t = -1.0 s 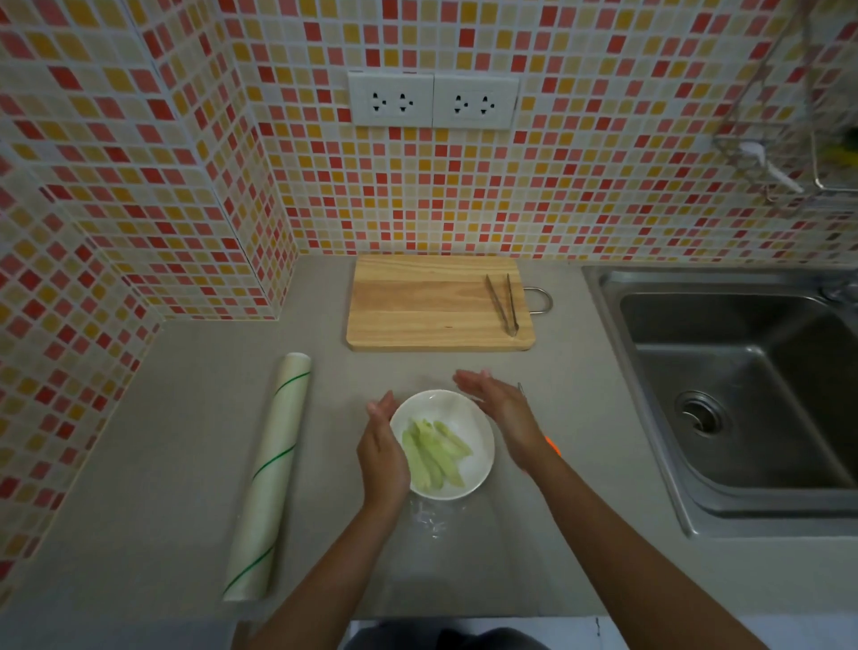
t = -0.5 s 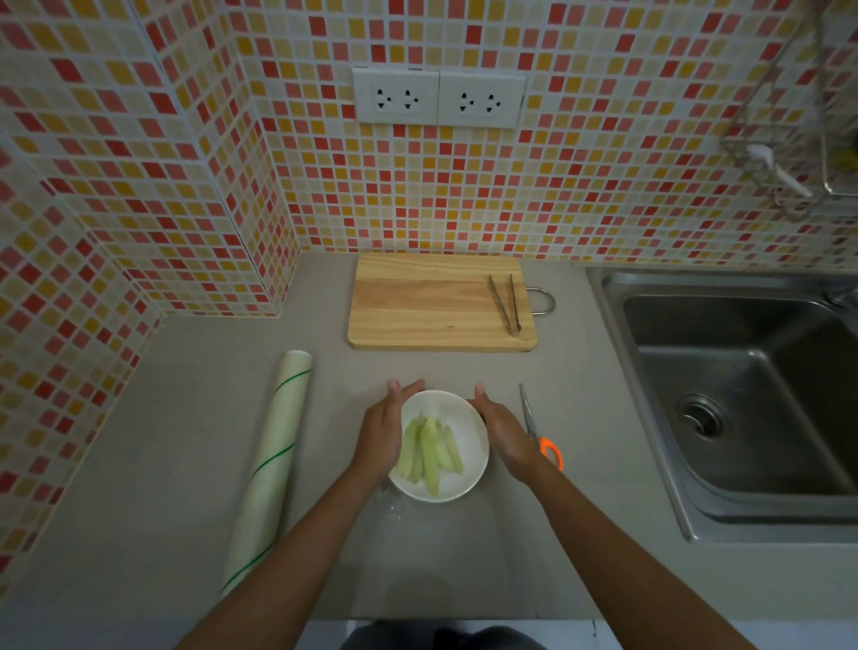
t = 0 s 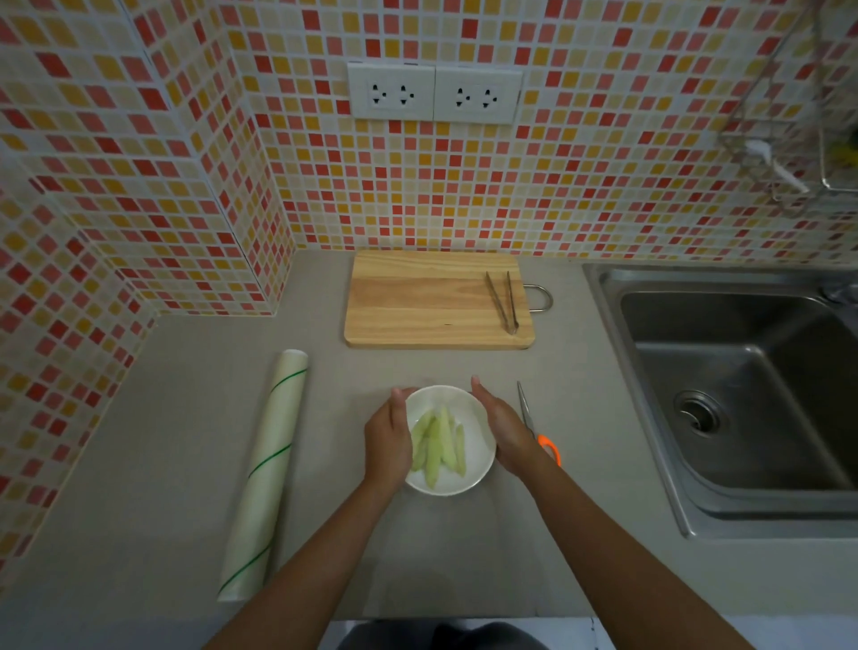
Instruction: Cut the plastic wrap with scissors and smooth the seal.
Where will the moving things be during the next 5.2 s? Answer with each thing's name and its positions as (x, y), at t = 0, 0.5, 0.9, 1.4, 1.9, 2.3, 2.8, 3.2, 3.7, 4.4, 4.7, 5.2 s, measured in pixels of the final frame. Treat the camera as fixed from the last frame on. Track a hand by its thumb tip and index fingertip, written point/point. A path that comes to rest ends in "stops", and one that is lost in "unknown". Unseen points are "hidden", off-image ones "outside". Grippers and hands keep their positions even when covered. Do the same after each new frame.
white bowl of green slices covered in plastic wrap: (445, 440) (437, 430) (434, 431) (436, 429) (441, 428) (443, 431) (441, 432) (441, 425) stops
left hand: (393, 388)/(423, 393) (337, 409)/(342, 398) (375, 414)/(394, 415) (394, 404)/(411, 407) (395, 391)/(412, 388) (394, 386)/(419, 389) (394, 390)/(417, 396) (380, 399)/(403, 390) (381, 402)/(410, 398) (367, 372)/(416, 381) (374, 370)/(422, 373) (387, 262)/(365, 227)
right hand: (470, 379)/(447, 409) (482, 399)/(462, 395) (474, 393)/(453, 401) (479, 399)/(460, 402) (470, 384)/(454, 378) (475, 361)/(442, 384) (458, 355)/(425, 390) (504, 400)/(473, 390) (497, 394)/(459, 398) (510, 390)/(466, 387) (508, 388)/(463, 390) (523, 263)/(544, 242)

